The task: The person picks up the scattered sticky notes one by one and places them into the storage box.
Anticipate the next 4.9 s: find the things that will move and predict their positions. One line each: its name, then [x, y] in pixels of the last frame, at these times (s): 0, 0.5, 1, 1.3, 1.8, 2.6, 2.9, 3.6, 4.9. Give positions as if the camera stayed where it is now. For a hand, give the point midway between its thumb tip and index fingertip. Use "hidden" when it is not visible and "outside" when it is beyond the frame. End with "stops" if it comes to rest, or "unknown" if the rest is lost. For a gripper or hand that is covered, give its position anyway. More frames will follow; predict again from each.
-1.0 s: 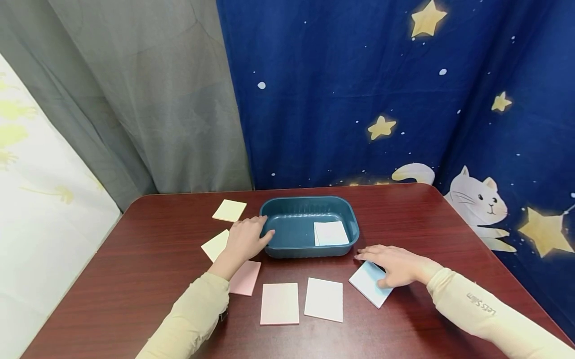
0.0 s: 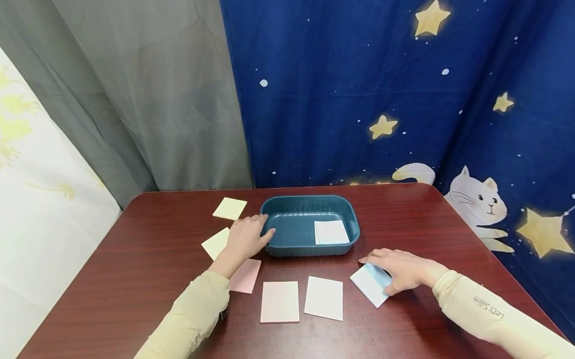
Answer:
light blue sticky note pad: [374, 284] [380, 287] [381, 288] [383, 292] [383, 293] [384, 294] [384, 293] [384, 289] [380, 265]
right hand: [368, 278] [370, 283] [373, 287] [374, 289] [372, 291] [371, 299] [372, 300] [370, 286] [375, 253]

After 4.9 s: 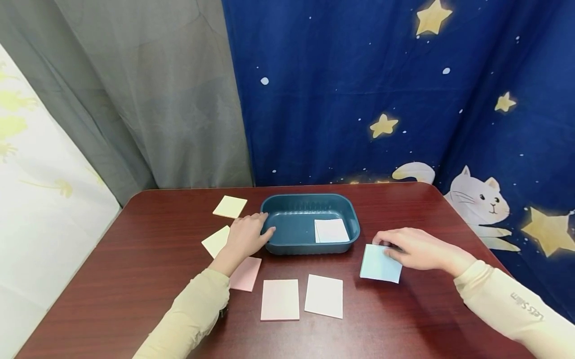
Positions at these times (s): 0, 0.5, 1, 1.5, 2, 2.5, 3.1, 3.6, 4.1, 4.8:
light blue sticky note pad: [381, 263] [379, 249] [373, 240] [368, 231] [362, 226] [354, 221] [346, 219] [340, 219] [337, 222] [334, 227]
right hand: [375, 251] [373, 238] [368, 228] [362, 220] [356, 214] [349, 208] [339, 208] [332, 208] [329, 210] [325, 216]

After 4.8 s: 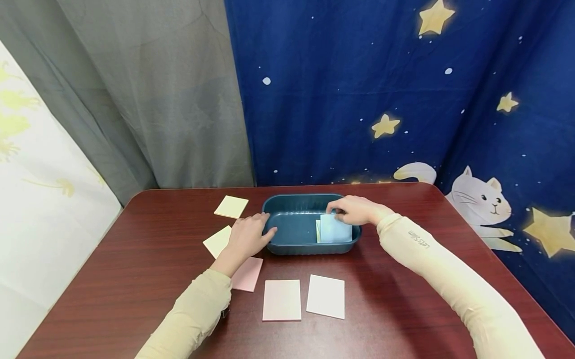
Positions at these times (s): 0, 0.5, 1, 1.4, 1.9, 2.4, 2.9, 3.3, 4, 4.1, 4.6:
right hand: [327, 217] [325, 215] [321, 214] [320, 217] [321, 219] [321, 220] [320, 219] [318, 222] [318, 242] [317, 246] [317, 268]

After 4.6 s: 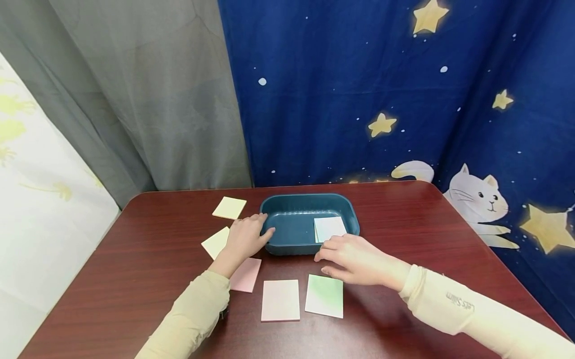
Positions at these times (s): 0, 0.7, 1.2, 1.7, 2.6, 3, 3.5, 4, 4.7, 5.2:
light green sticky note pad: [324, 296] [324, 296] [324, 296] [324, 296] [325, 296] [326, 294] [327, 293] [326, 291] [330, 277] [329, 263]
right hand: [314, 267] [319, 291] [318, 292] [317, 294] [318, 301] [317, 300] [320, 290] [322, 282] [325, 268] [324, 253]

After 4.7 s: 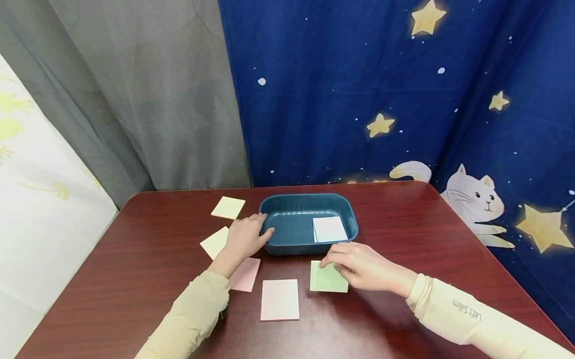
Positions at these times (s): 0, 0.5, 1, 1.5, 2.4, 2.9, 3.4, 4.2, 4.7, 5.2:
light green sticky note pad: [329, 276] [328, 263] [328, 249] [328, 236] [332, 219] [333, 217] [330, 222] [330, 229] stops
right hand: [324, 267] [324, 252] [323, 239] [324, 225] [329, 206] [328, 203] [323, 208] [323, 216] stops

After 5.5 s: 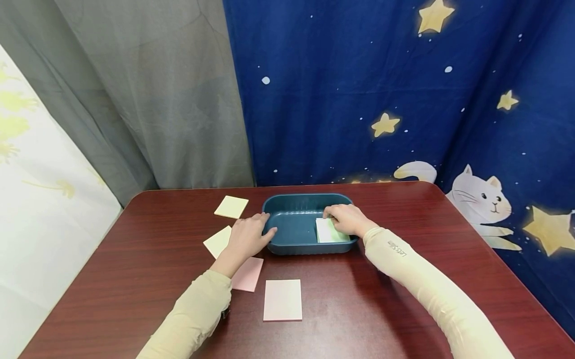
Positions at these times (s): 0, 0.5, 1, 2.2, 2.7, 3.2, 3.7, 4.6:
left hand: [267, 222] [266, 222] [267, 222] [267, 223] [268, 227] [268, 233] [290, 255] [294, 296]
right hand: [324, 218] [323, 219] [325, 220] [341, 226] [343, 232] stops

